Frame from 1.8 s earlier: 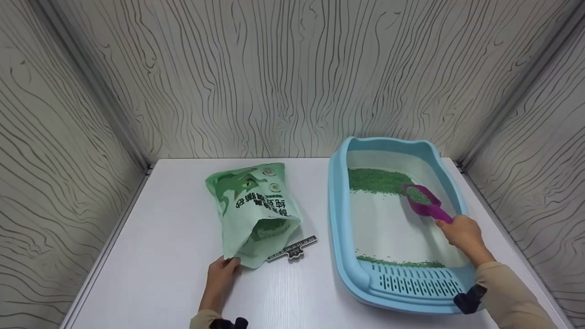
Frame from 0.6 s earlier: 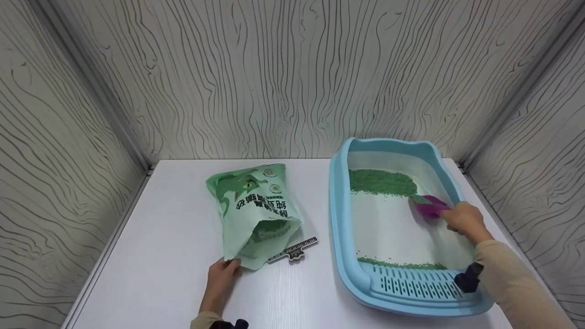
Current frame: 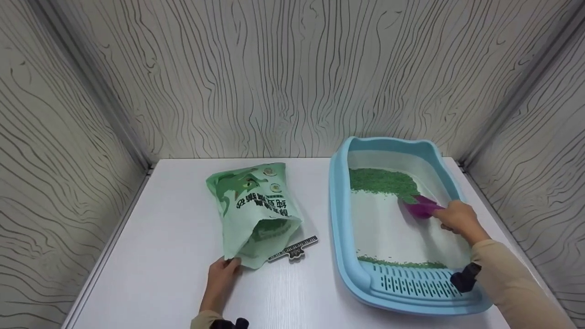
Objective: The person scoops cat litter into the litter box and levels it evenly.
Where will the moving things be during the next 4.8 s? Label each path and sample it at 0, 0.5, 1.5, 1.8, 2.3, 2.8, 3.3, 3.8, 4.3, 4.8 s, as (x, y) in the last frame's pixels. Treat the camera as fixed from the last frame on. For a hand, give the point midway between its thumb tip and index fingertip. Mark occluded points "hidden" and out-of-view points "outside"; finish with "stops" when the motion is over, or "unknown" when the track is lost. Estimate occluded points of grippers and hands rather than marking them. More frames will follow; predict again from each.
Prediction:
purple plastic scoop: (423, 207) (410, 206) (385, 201) (375, 200) (368, 198) (369, 195) (386, 195) (397, 192) (410, 194) (401, 188)
right hand: (444, 225) (432, 222) (404, 216) (396, 213) (387, 212) (392, 209) (407, 209) (419, 206) (432, 209) (419, 211)

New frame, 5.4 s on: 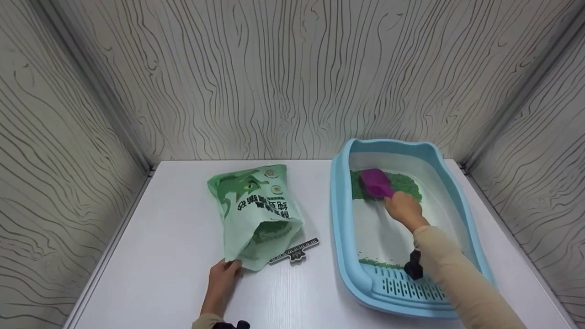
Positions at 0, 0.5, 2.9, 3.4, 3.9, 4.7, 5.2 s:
purple plastic scoop: (378, 185) (363, 181) hidden (397, 186) (414, 193) (393, 189) (394, 188)
right hand: (396, 213) (380, 212) unknown

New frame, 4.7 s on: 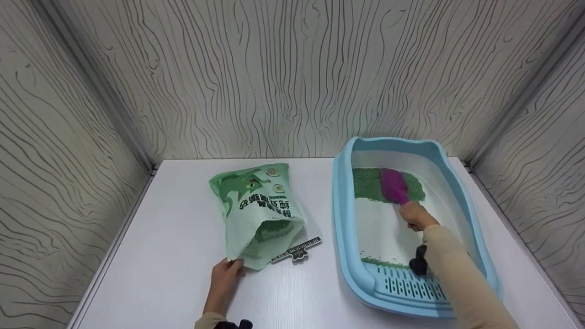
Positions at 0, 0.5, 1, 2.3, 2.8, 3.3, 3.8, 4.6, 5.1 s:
purple plastic scoop: (396, 187) (397, 187) hidden (389, 189) (383, 194) (383, 198) (382, 202) (380, 208) (383, 209)

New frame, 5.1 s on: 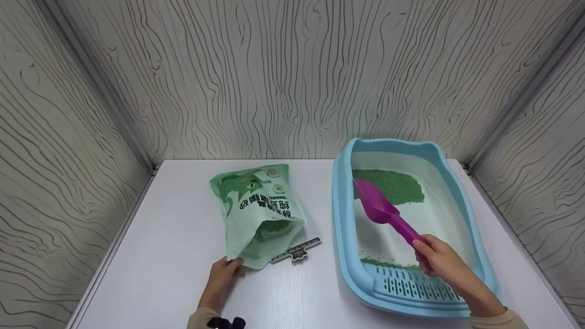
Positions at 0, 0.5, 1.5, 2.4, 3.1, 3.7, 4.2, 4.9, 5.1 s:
purple plastic scoop: (382, 209) (372, 212) (326, 245) (299, 282) (279, 301) stops
right hand: (418, 253) (410, 257) (371, 279) (344, 309) (329, 318) (327, 321) (329, 320) (321, 317) (319, 314)

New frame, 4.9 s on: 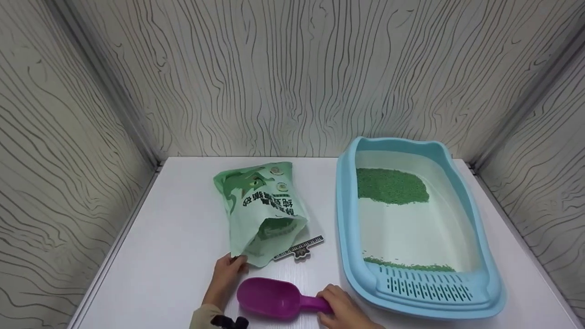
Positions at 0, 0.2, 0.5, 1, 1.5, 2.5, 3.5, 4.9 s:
left hand: (255, 266) (253, 265) (249, 265) (241, 257) (237, 253) (232, 253) (221, 251) (222, 248)
right hand: (323, 315) (321, 313) (315, 299) (309, 273) (313, 248) (315, 234) stops

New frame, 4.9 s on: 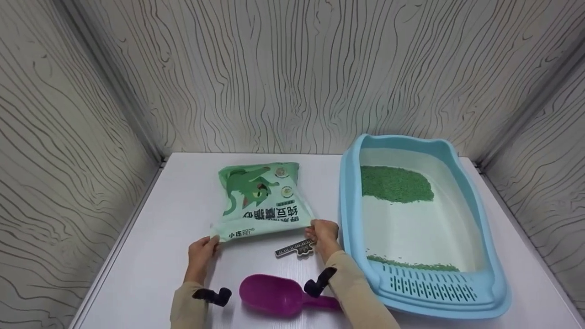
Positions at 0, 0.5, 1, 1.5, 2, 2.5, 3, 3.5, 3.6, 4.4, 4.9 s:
long metal bag clip: (300, 247) (300, 247) (300, 247) (300, 247) (300, 245) (298, 246) (290, 242) (281, 239) (279, 238) (275, 232) (273, 231)
left hand: (225, 245) (232, 250) (233, 251) stops
right hand: (319, 231) (312, 229) (314, 234) (315, 246) (313, 257) (311, 252) (301, 251) (292, 250) (291, 249) (286, 244) (285, 243)

